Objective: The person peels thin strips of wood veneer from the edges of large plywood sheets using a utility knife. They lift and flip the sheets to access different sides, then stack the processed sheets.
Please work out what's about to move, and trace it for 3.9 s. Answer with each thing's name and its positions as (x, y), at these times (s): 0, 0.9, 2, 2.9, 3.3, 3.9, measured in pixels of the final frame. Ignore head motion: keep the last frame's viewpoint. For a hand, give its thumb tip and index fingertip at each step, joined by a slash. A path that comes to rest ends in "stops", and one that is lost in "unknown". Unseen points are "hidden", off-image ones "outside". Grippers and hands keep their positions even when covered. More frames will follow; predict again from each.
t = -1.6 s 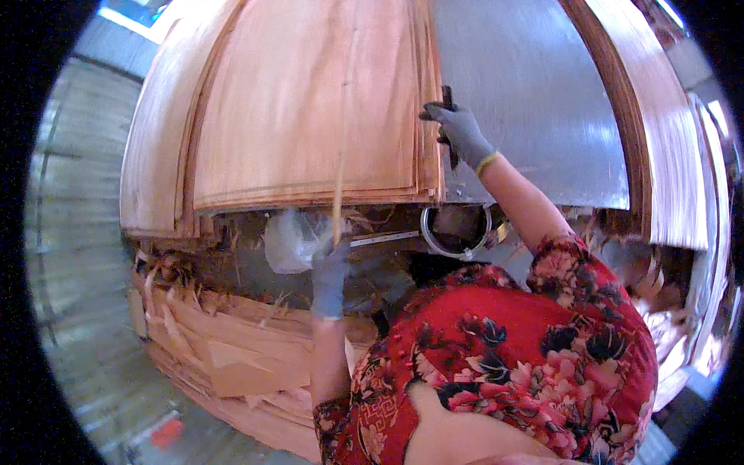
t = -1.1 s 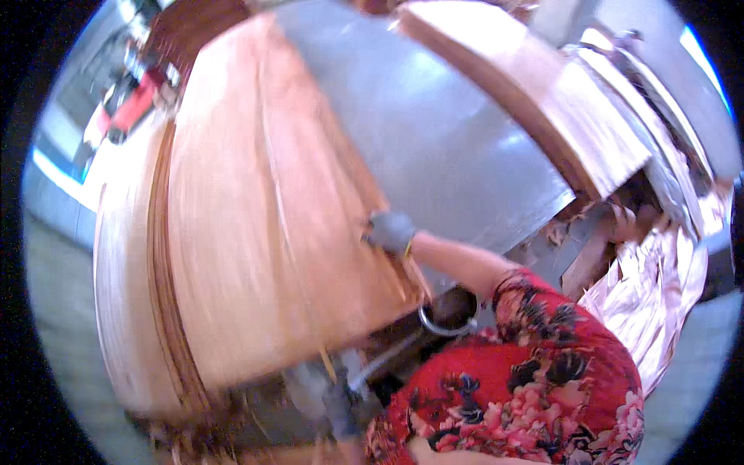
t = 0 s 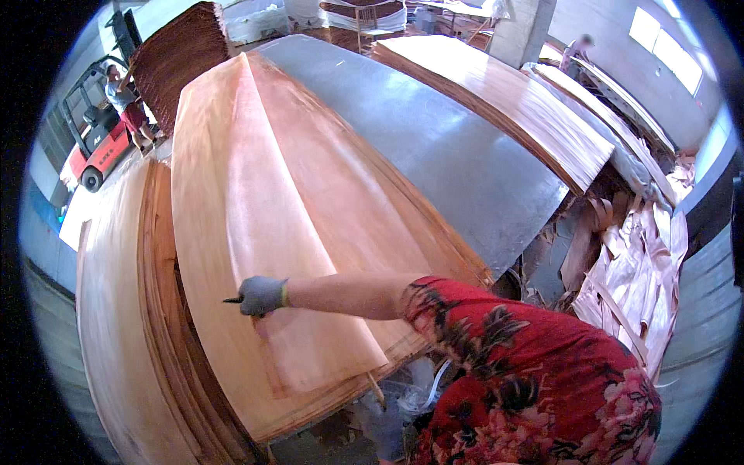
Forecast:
large thin wood veneer sheet: (305, 221) (244, 357) (359, 213) (405, 191) (394, 176) (410, 190)
long bamboo stick: (375, 389) hidden hidden hidden hidden (541, 225)
black utility knife: (235, 300) (332, 298) (476, 126) (537, 170) (525, 162) (496, 166)
left hand: (388, 395)/(382, 396) (346, 382)/(406, 393) (327, 420)/(324, 404) (397, 374)/(394, 368) (388, 357)/(383, 352) (334, 355)/(333, 355)
right hand: (250, 311)/(257, 308) (284, 282)/(291, 287) (477, 139)/(471, 134) (536, 177)/(533, 171) (527, 168)/(523, 162) (498, 172)/(492, 166)

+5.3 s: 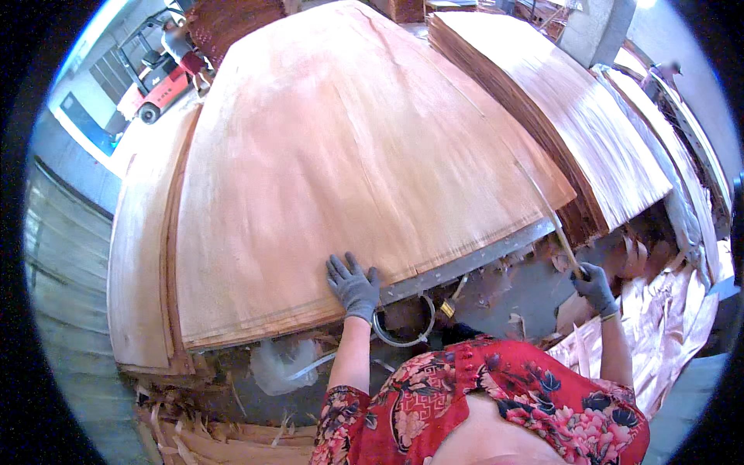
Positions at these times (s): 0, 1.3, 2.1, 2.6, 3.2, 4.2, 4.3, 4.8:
large thin wood veneer sheet: (355, 151) (218, 217) (279, 162) (337, 151) (342, 153) (247, 197) (246, 191) (243, 199)
long bamboo stick: (523, 172) (385, 156) (365, 251) (389, 287) (385, 259) (303, 183) stops
black utility knife: (580, 276) (472, 318) (403, 323) (425, 311) (422, 307) (373, 281) (366, 272) (398, 282)
left hand: (372, 269)/(346, 254) (194, 334)/(179, 341) (279, 254)/(262, 236) (355, 239)/(335, 217) (337, 259)/(319, 239) (187, 321)/(185, 315) (191, 324)/(190, 318) (204, 336)/(208, 332)
right hand: (573, 277)/(574, 277) (465, 335)/(465, 333) (391, 323)/(389, 322) (404, 319)/(399, 316) (408, 299)/(406, 302) (357, 280)/(355, 280) (353, 272)/(356, 273) (382, 281)/(382, 287)

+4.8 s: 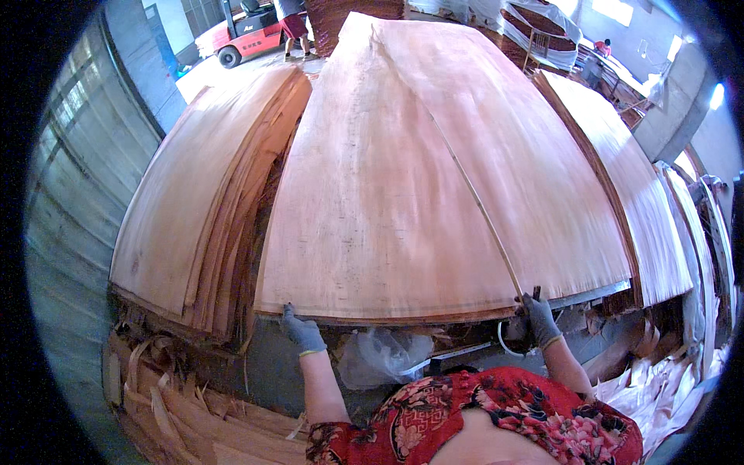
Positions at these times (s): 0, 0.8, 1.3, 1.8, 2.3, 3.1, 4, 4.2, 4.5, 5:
large thin wood veneer sheet: (430, 174) (414, 177) (427, 165) stops
long bamboo stick: (467, 183) (465, 189) (477, 174) (469, 182) (457, 170) (458, 152) (448, 158) stops
black utility knife: (536, 296) (534, 304) (546, 277) (536, 289) (515, 277) (470, 228) (466, 244) stops
white tape strip: (453, 353) (453, 353) (453, 353) (453, 353) (453, 353) (453, 353) (443, 341) (395, 352) (459, 351) (464, 356)
left hand: (285, 302)/(287, 298) (277, 297)/(278, 292) (290, 280)/(294, 276) (288, 292)/(293, 288) (282, 295)/(290, 292) (300, 369)/(306, 364) (431, 405)/(428, 404) (431, 395)/(426, 391) (428, 367)/(427, 351) (461, 373)/(454, 347)
right hand: (523, 293)/(517, 299) (529, 300)/(521, 306) (531, 277)/(529, 282) (522, 289)/(519, 293) (505, 274)/(498, 279) (468, 257)/(473, 251) (441, 361)/(432, 346) (423, 357)/(415, 343) (436, 364)/(430, 357) (495, 339)/(490, 330)

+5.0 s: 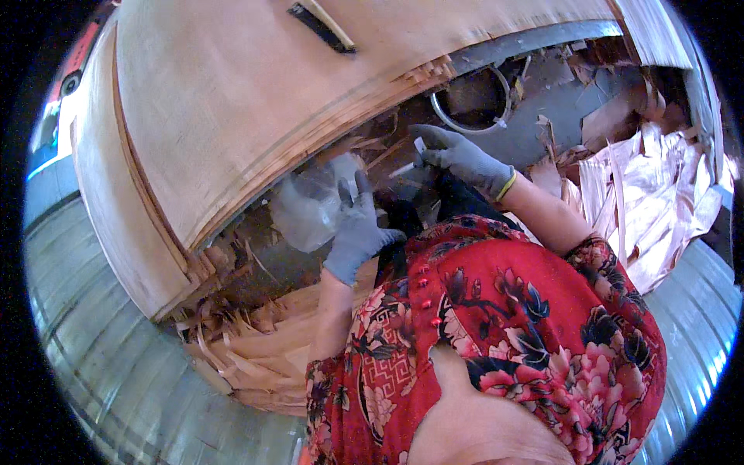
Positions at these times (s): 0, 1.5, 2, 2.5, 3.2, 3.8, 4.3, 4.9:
white tape strip: (405, 169) (363, 155) (327, 264) (232, 277) (182, 247) (130, 221) (112, 160) (104, 31)
left hand: (393, 213)/(367, 182) (347, 199)/(345, 202) (300, 268)/(300, 264) (218, 319)/(224, 321) (165, 272)/(168, 271) (118, 230)/(121, 229) (93, 155)/(96, 156) (88, 75)/(89, 71)
right hand: (418, 152)/(410, 136) (446, 127)/(447, 96) (307, 276)/(300, 268) (234, 222)/(230, 221) (225, 142)/(231, 138) (114, 236)/(116, 229) (93, 158)/(95, 159) unknown

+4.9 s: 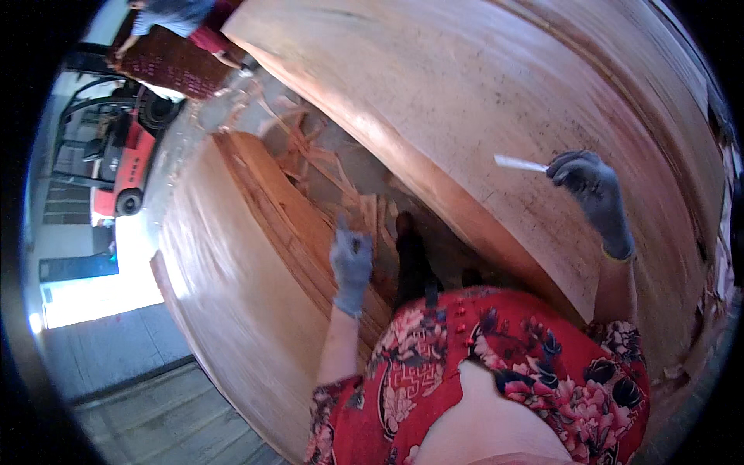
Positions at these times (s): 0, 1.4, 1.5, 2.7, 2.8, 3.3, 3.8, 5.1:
white tape strip: (521, 164) (430, 162) (431, 162) (401, 115) (404, 114) (424, 117) (390, 89) (586, 300)
left hand: (367, 236)/(357, 225) (422, 150)/(417, 124) (423, 150)/(416, 125) (418, 151)/(386, 120) (418, 147)/(390, 113) (425, 142)/(415, 112) (411, 119)/(377, 82) (452, 127)/(429, 91)
right hand: (557, 182)/(558, 182) (439, 157)/(456, 169) (442, 158)/(458, 169) (405, 114)/(427, 120) (409, 113)/(432, 116) (430, 118)/(434, 121) (398, 84)/(419, 85) (587, 301)/(575, 304)

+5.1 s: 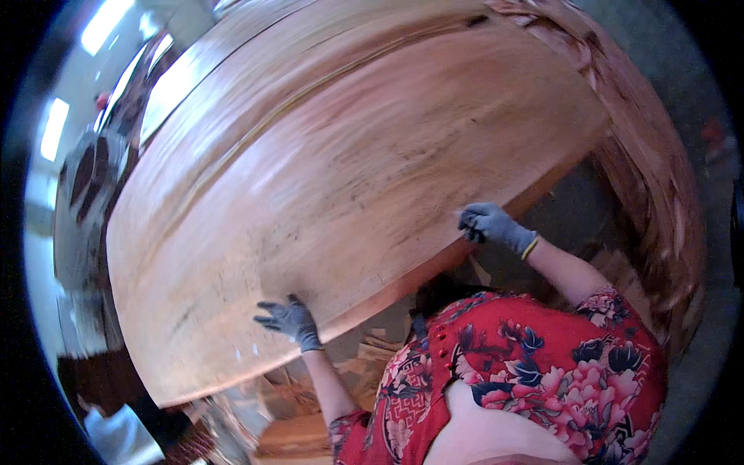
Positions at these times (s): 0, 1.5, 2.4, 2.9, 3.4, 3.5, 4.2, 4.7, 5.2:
white tape strip: (460, 214) (635, 183) hidden hidden (480, 13) (471, 7) (437, 10) outside (410, 18)
left hand: (291, 294)/(259, 302) (499, 118)/(478, 109) (547, 102)/(531, 94) (538, 97)/(528, 100) (543, 116)/(535, 120) (547, 115)/(539, 119) (535, 66)/(543, 73) (493, 28)/(488, 29) (446, 19)/(434, 16)
right hand: (461, 214)/(461, 227) (637, 182)/(633, 187) (574, 69)/(574, 73) (524, 41)/(527, 44) (484, 11)/(483, 16) (473, 6)/(475, 11) (439, 7)/(441, 12) outside (411, 13)/(413, 18)

